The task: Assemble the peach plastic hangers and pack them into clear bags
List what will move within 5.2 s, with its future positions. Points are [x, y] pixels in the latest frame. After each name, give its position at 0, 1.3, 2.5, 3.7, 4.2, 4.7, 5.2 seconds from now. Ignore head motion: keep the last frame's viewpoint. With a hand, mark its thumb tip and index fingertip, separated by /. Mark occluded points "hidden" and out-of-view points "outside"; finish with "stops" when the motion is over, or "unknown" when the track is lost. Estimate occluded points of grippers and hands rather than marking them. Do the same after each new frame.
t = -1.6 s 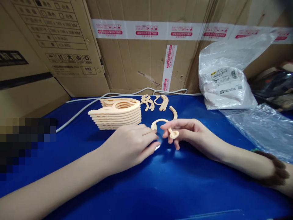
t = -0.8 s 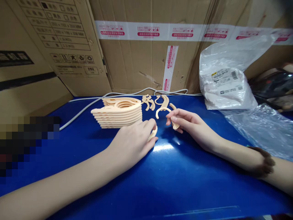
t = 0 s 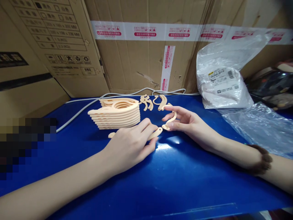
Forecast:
right hand: [168, 126]/[163, 109] [170, 122]/[165, 118] [167, 125]/[165, 127] [166, 127]/[168, 131] [167, 127]/[170, 133] [169, 129]/[172, 135] [168, 130]/[173, 136]

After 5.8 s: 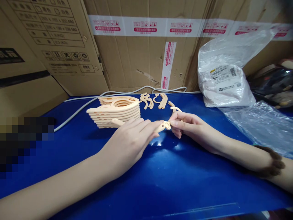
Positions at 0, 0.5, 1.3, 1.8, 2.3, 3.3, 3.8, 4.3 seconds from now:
peach plastic hanger hook: [178, 112] [178, 113] [179, 113] [179, 114] [180, 114] [170, 104] [165, 106] [163, 109]
peach plastic hanger arm: [140, 128] [142, 130] [141, 129] [141, 129] [142, 131] [144, 136] [151, 140] [147, 143]
peach plastic hanger arm: [173, 107] [173, 107] [173, 107] [173, 107] [173, 107] [175, 111] [179, 117] [181, 123]
left hand: [159, 135]/[162, 125] [161, 137]/[166, 128] [158, 138]/[166, 130] [156, 139]/[164, 133] [159, 139]/[165, 128] [163, 132]/[166, 128] [167, 123]/[164, 127] [169, 127]/[165, 127]
right hand: [170, 123]/[173, 131] [171, 125]/[172, 132] [170, 129]/[175, 135] [167, 130]/[174, 136] [168, 133]/[175, 136] [175, 117]/[174, 121] [177, 119]/[174, 114] [178, 116]/[174, 123]

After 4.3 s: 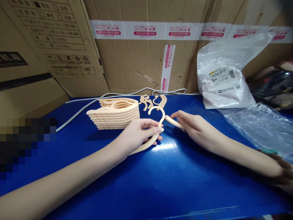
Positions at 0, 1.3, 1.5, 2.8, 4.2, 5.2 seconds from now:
peach plastic hanger hook: [161, 111] [163, 114] [164, 114] [165, 116] stops
peach plastic hanger arm: [179, 125] [178, 134] [179, 134] [178, 140] [177, 138] [170, 119]
left hand: [167, 129]/[163, 129] [166, 131]/[165, 131] [166, 133]/[165, 132] [166, 135]/[166, 135] [165, 133]/[168, 136] [166, 135]/[167, 137]
right hand: [176, 119]/[172, 125] [168, 137]/[171, 139] [169, 138]/[169, 139] [168, 141]/[174, 149] [168, 139]/[175, 142] [170, 133]/[167, 125]

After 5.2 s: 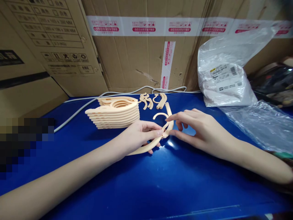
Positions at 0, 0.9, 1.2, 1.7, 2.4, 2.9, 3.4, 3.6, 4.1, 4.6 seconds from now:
peach plastic hanger hook: [164, 116] [162, 117] [169, 114] [171, 118] [171, 118] [171, 118] [172, 116] [175, 116] [178, 113] [180, 116]
peach plastic hanger arm: [147, 148] [163, 145] [174, 144] [173, 132] [174, 131] [173, 130] [174, 131] [175, 129] [176, 126] [173, 130]
peach plastic hanger arm: [170, 117] [164, 114] [170, 109] [171, 113] [172, 114] [172, 115] [174, 114] [177, 114] [180, 111] [182, 113]
small curved peach hanger end piece: [151, 104] [151, 104] [151, 104] [151, 104] [151, 104] [151, 104] [150, 102] [151, 102] [151, 124] [150, 131]
left hand: [166, 134]/[167, 136] [169, 141]/[172, 133] [167, 143]/[169, 132] [158, 132]/[158, 131] [159, 134]/[158, 135] [156, 133]/[159, 126] [153, 115]/[154, 113] [153, 116]/[154, 114] [142, 143]/[148, 147] [146, 142]/[144, 143]
right hand: [170, 132]/[167, 124] [171, 128]/[171, 130] [175, 120]/[178, 121] [181, 116]/[179, 119] [181, 116]/[178, 118] [174, 124]/[175, 124] [171, 131]/[174, 135] [174, 130]/[178, 134] [175, 127]/[179, 131] [174, 133]/[177, 137]

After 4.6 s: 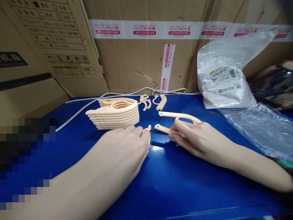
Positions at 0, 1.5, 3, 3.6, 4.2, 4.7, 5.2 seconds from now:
peach plastic hanger hook: [178, 119] [174, 119] [174, 118] [171, 120] [170, 122] [168, 125] [170, 122]
peach plastic hanger arm: [171, 131] [173, 135] [172, 136] [172, 139] stops
peach plastic hanger arm: [180, 116] [178, 116] [178, 112] [176, 114] [175, 115] [172, 120] [174, 116]
small curved peach hanger end piece: [148, 133] [151, 126] [151, 135] [151, 139] [151, 141] [153, 145] [149, 143]
left hand: [144, 143]/[142, 144] [147, 130]/[155, 125] [153, 137]/[149, 146] [155, 143]/[147, 145] [154, 140]/[144, 145] stops
right hand: [172, 135]/[175, 138] [170, 138]/[169, 137] [169, 141]/[161, 136] [168, 143]/[159, 138] [167, 143]/[160, 141] [166, 146]/[163, 148] [167, 143]/[159, 140]

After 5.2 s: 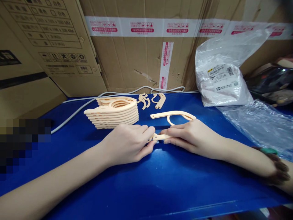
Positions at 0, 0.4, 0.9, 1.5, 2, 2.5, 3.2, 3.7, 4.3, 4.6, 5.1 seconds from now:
peach plastic hanger hook: [169, 119] [169, 120] [169, 120] [169, 120] [167, 118] [167, 119] [163, 114] [166, 118] [165, 116] stops
peach plastic hanger arm: [171, 137] [170, 138] [170, 138] [171, 138] [168, 133] [168, 133] [167, 128] [169, 134] [174, 151] [171, 145] [168, 143]
peach plastic hanger arm: [174, 113] [173, 114] [173, 114] [174, 114] [171, 114] [171, 114] [165, 111] [167, 115] [168, 113] [170, 111] [170, 112]
small curved peach hanger end piece: [149, 140] [147, 142] [147, 142] [147, 143] [144, 138] [145, 139] [143, 136] [145, 141] [142, 155] [143, 138] [154, 129]
left hand: [154, 139]/[145, 142] [153, 140]/[144, 145] [152, 140]/[144, 146] [153, 142]/[145, 146] [151, 135]/[141, 141] [153, 137]/[142, 143] [150, 133]/[142, 137] [152, 137]/[146, 140] [152, 170]/[155, 158] [146, 147]/[155, 148] [145, 135]/[158, 136]
right hand: [167, 141]/[160, 138] [165, 142]/[162, 143] [166, 142]/[163, 143] [166, 142]/[160, 142] [168, 137]/[159, 131] [172, 137]/[162, 134] [175, 117]/[172, 121] [174, 119]/[175, 125] [175, 121]/[169, 122] [176, 120]/[169, 119] [177, 119]/[170, 119]

